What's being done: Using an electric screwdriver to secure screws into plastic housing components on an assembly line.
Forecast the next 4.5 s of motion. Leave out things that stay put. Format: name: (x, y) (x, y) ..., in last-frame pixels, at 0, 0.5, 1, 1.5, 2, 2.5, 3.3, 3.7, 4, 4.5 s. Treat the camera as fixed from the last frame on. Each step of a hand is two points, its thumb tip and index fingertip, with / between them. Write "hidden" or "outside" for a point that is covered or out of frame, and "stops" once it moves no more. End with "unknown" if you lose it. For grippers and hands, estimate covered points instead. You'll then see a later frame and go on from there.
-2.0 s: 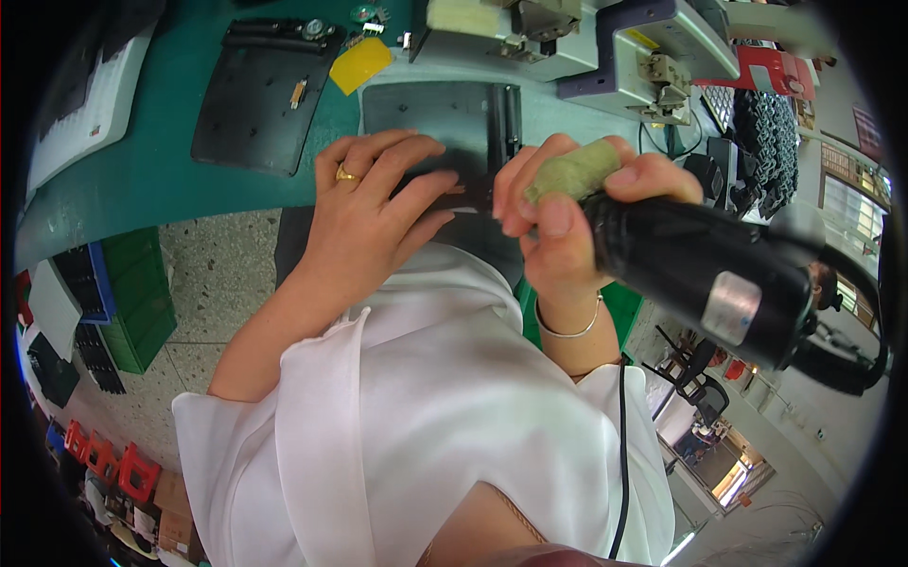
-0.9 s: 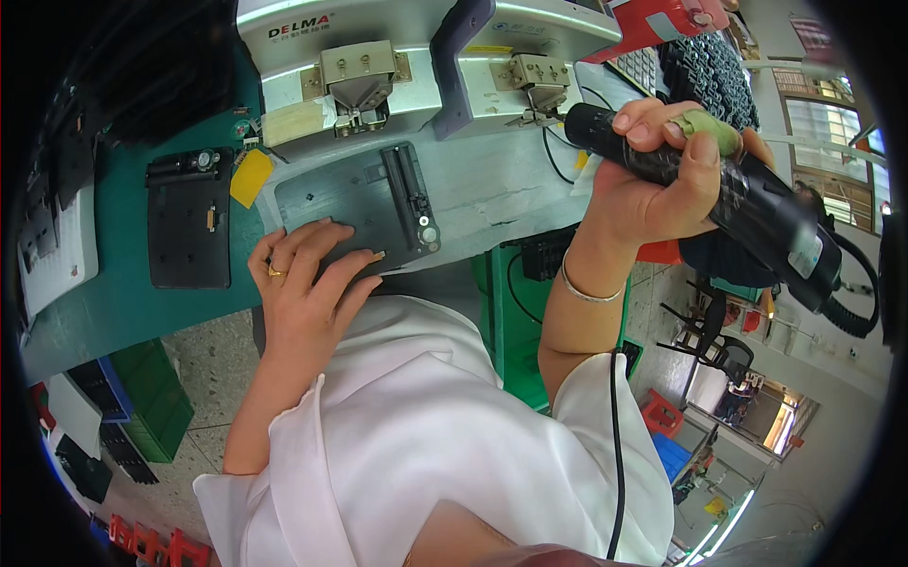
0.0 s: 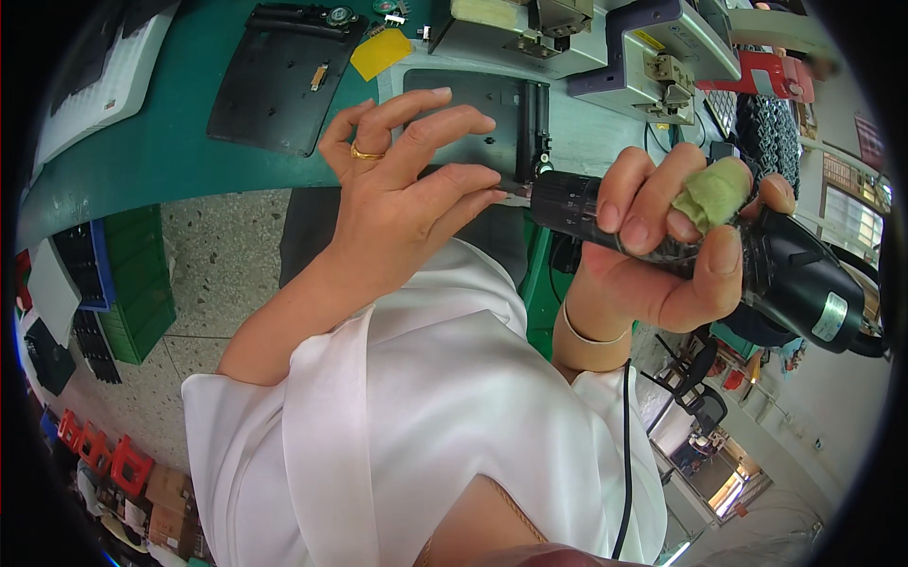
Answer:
black electric screwdriver: (702, 252) (676, 214) (660, 205) (636, 243) (724, 245) (709, 239) (700, 212) (697, 209) (693, 211) (687, 205)
black plastic housing panel: (475, 125) (476, 127) (477, 127) (479, 131) (475, 130) (466, 135) (211, 125) (198, 90) (272, 104) (272, 97)
left hand: (483, 200)/(477, 187) (451, 205)/(449, 167) (453, 204)/(448, 170) (460, 207)/(457, 174) (460, 202)/(461, 119) (447, 204)/(463, 107) (187, 215)/(192, 98) (187, 40)/outside (328, 75)/outside outside
right hand: (733, 257)/(792, 175) (588, 169)/(678, 107) (559, 156)/(647, 99) (526, 186)/(619, 173) (730, 228)/(759, 201) (713, 222)/(738, 193) (705, 194)/(729, 170) (692, 186)/(714, 162) (685, 184)/(707, 159) (684, 178)/(702, 162)

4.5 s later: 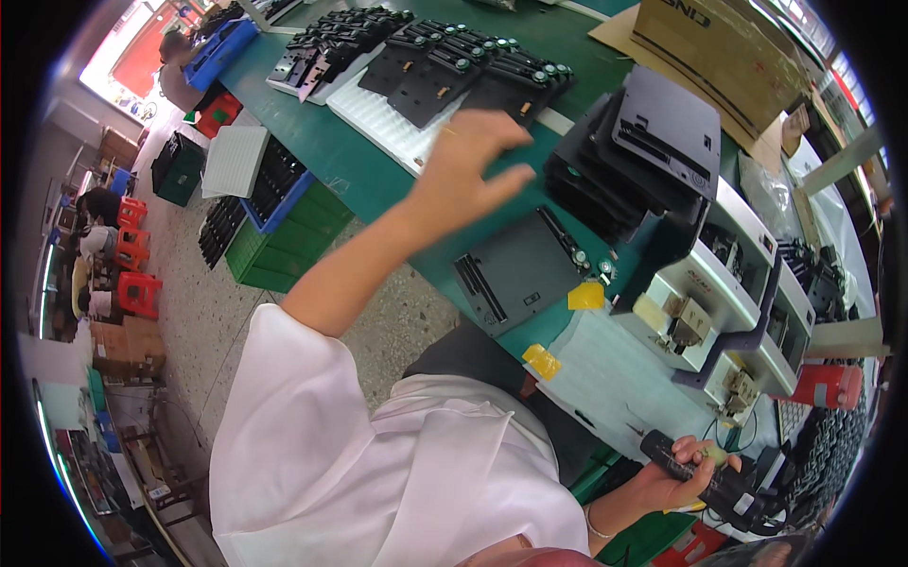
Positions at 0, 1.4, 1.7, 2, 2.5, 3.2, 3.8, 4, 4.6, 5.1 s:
black electric screwdriver: (705, 478) (767, 443) (772, 424) (768, 406) (776, 358) (717, 465) (714, 463) (711, 462) (704, 468) (755, 420)
black plastic housing panel: (506, 95) (559, 330) (585, 397) (602, 380) (602, 374) stops
left hand: (526, 181)/(522, 141) (491, 385)/(526, 276) (528, 426)/(596, 371) (552, 408)/(608, 361) (551, 403)/(605, 357) (588, 428)/(620, 424) (606, 425)/(616, 424) (607, 424)/(614, 423) (596, 423)/(613, 421) (612, 424)/(617, 422)
right hand: (712, 458)/(734, 450) (793, 444)/(783, 430) (787, 402)/(815, 374) (778, 382)/(780, 357) (759, 326)/(798, 303) (713, 450)/(758, 427) (710, 449)/(755, 428) (705, 450)/(751, 418) (684, 423)/(722, 433) (768, 411)/(799, 385)

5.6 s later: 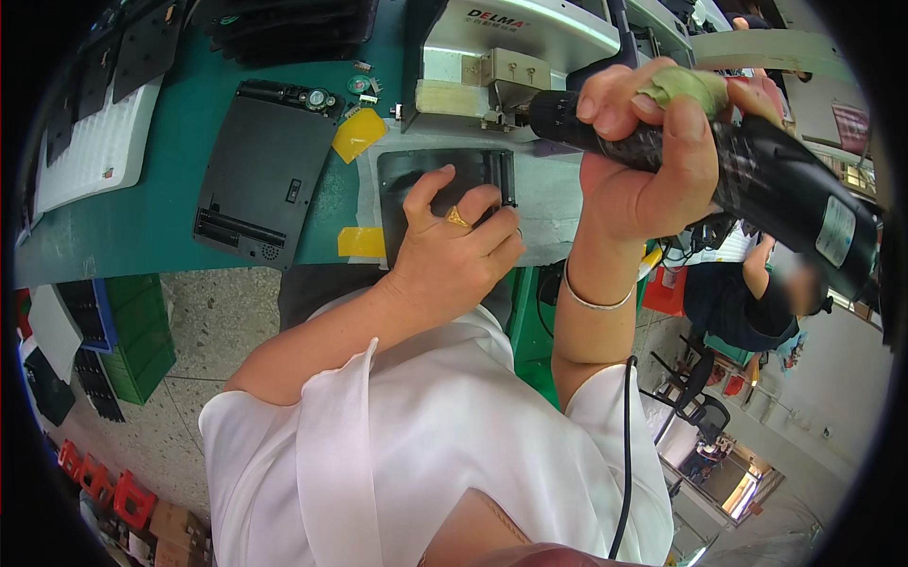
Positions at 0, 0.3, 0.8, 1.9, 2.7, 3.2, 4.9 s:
black electric screwdriver: (717, 163) (713, 117) (680, 300) (680, 280) (757, 238) (754, 244) (644, 289)
left hand: (503, 251)/(508, 242) (484, 272)/(509, 245) (476, 264)/(505, 241) (475, 266)/(506, 243) (473, 267)/(504, 244) (473, 267)/(503, 243) (445, 271)/(458, 246)
right hand: (702, 107)/(669, 88) (582, 7)/outside (655, 289)/(704, 242) (645, 270)/(682, 221) (752, 201)/(784, 186) (756, 214)/(789, 202) (604, 274)/(662, 207)

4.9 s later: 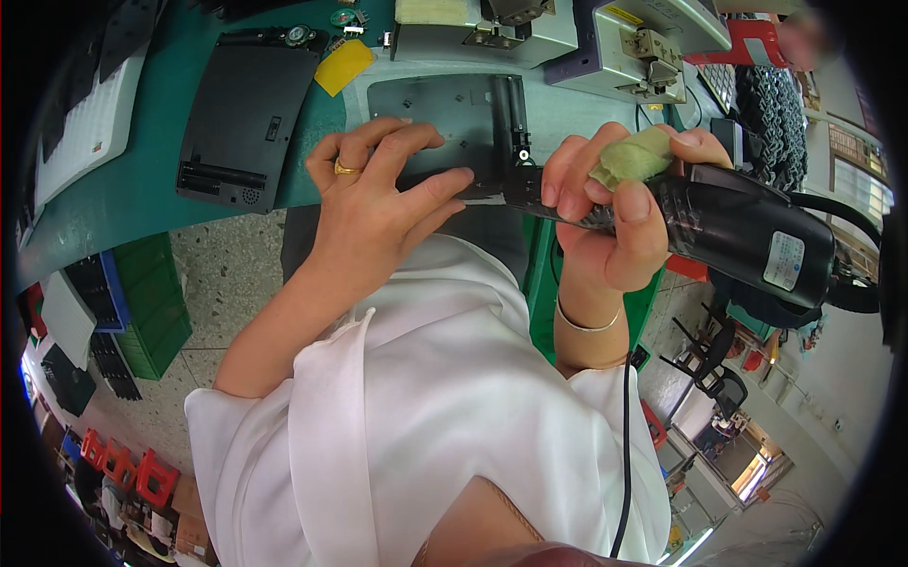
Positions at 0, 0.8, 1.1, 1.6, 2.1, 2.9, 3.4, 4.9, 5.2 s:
black electric screwdriver: (681, 220) (670, 245) (692, 228) (797, 192) (808, 144) (648, 228) (631, 230) (622, 235) (606, 223)
left hand: (447, 211)/(459, 182) (448, 203)/(456, 184) (446, 200)/(446, 183) (448, 198)/(444, 188) (445, 200)/(445, 183) (448, 207)/(449, 170) (449, 208)/(449, 174) (451, 192)/(443, 106) (454, 191)/(443, 112)
right hand: (630, 193)/(695, 124) (543, 197)/(624, 160) (613, 203)/(687, 154) (804, 158)/(831, 157) (776, 98)/(813, 85) (555, 209)/(646, 130) (540, 213)/(626, 143) (504, 228)/(629, 87) (509, 215)/(620, 116)

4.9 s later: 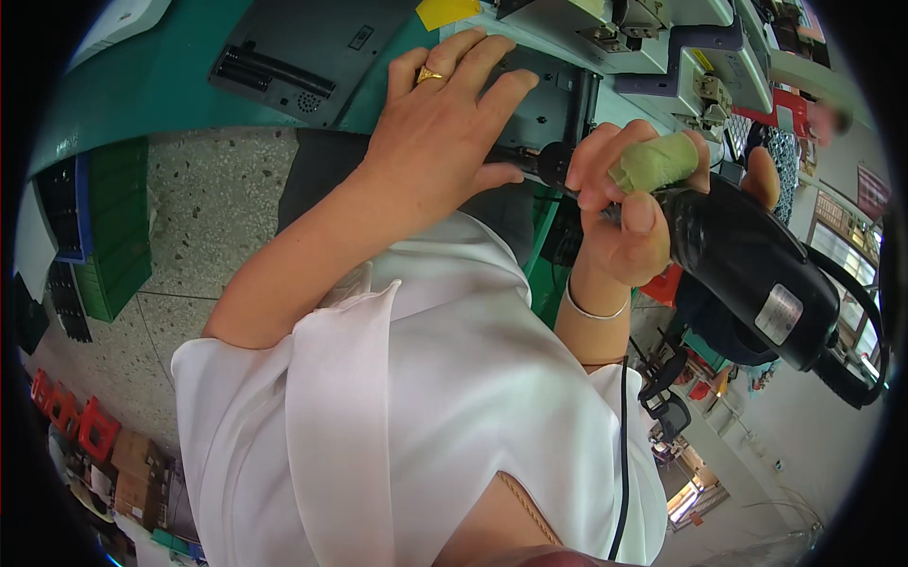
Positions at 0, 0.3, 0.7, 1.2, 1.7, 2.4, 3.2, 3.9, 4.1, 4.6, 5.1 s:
black electric screwdriver: (702, 238) (697, 225) (715, 210) (745, 258) (739, 229) (730, 201) (678, 144) (686, 175) (687, 179) (692, 187) (697, 189)
black plastic housing panel: (522, 106) (522, 110) (522, 104) (509, 177) (289, 6) (186, 34) (308, 33) (342, 11) (341, 9) outside (337, 1)
left hand: (504, 165)/(533, 81) (506, 165)/(529, 87) (508, 161)/(531, 84) (469, 261)/(500, 169) (294, 108)/(227, 20) unknown
right hand: (617, 207)/(721, 127) (633, 198)/(712, 147) (667, 172)/(753, 124) (784, 278)/(807, 247) (749, 235)/(782, 199) (673, 229)/(705, 112) (554, 145)/(581, 37) (622, 156)/(639, 86) (618, 164)/(638, 94) (652, 180)/(651, 117) (677, 176)/(686, 127)

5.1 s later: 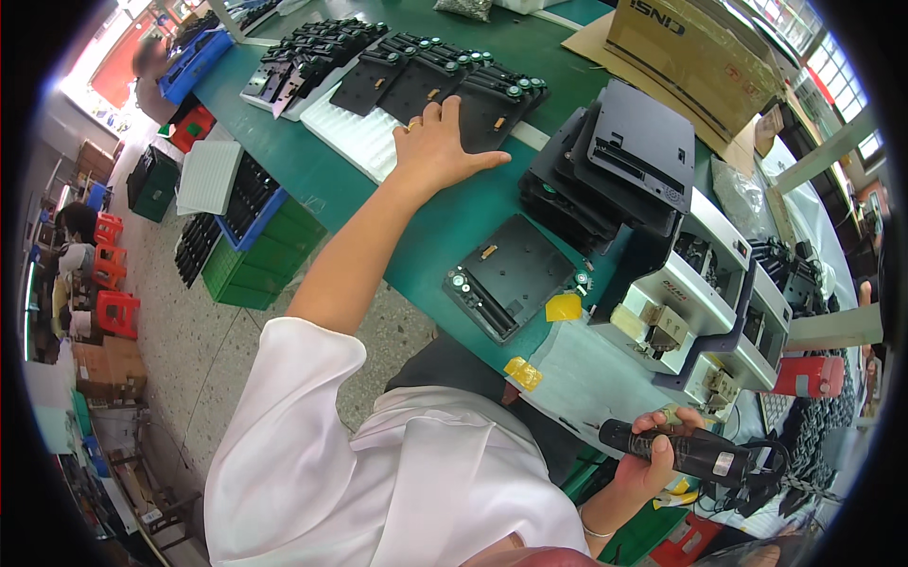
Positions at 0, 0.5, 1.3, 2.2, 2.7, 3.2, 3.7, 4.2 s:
black electric screwdriver: (678, 449) (737, 457) (753, 398) (713, 453) (701, 458) (704, 463) (696, 457) (686, 462)
black plastic housing panel: (487, 113) (459, 126) (579, 408) (583, 378) stops
left hand: (503, 162)/(450, 101) (467, 154)/(430, 93) (523, 449)/(569, 401) (554, 434)/(587, 424) (575, 429)/(605, 427) (596, 427)/(607, 423) (588, 425)/(606, 424) (582, 423)/(599, 420)
right hand: (662, 439)/(687, 406) (750, 458)/(798, 414) (743, 364)/(784, 332) (719, 455)/(746, 414) (697, 448)/(741, 415) (702, 454)/(749, 424) (690, 452)/(732, 413) (665, 424)/(700, 427)

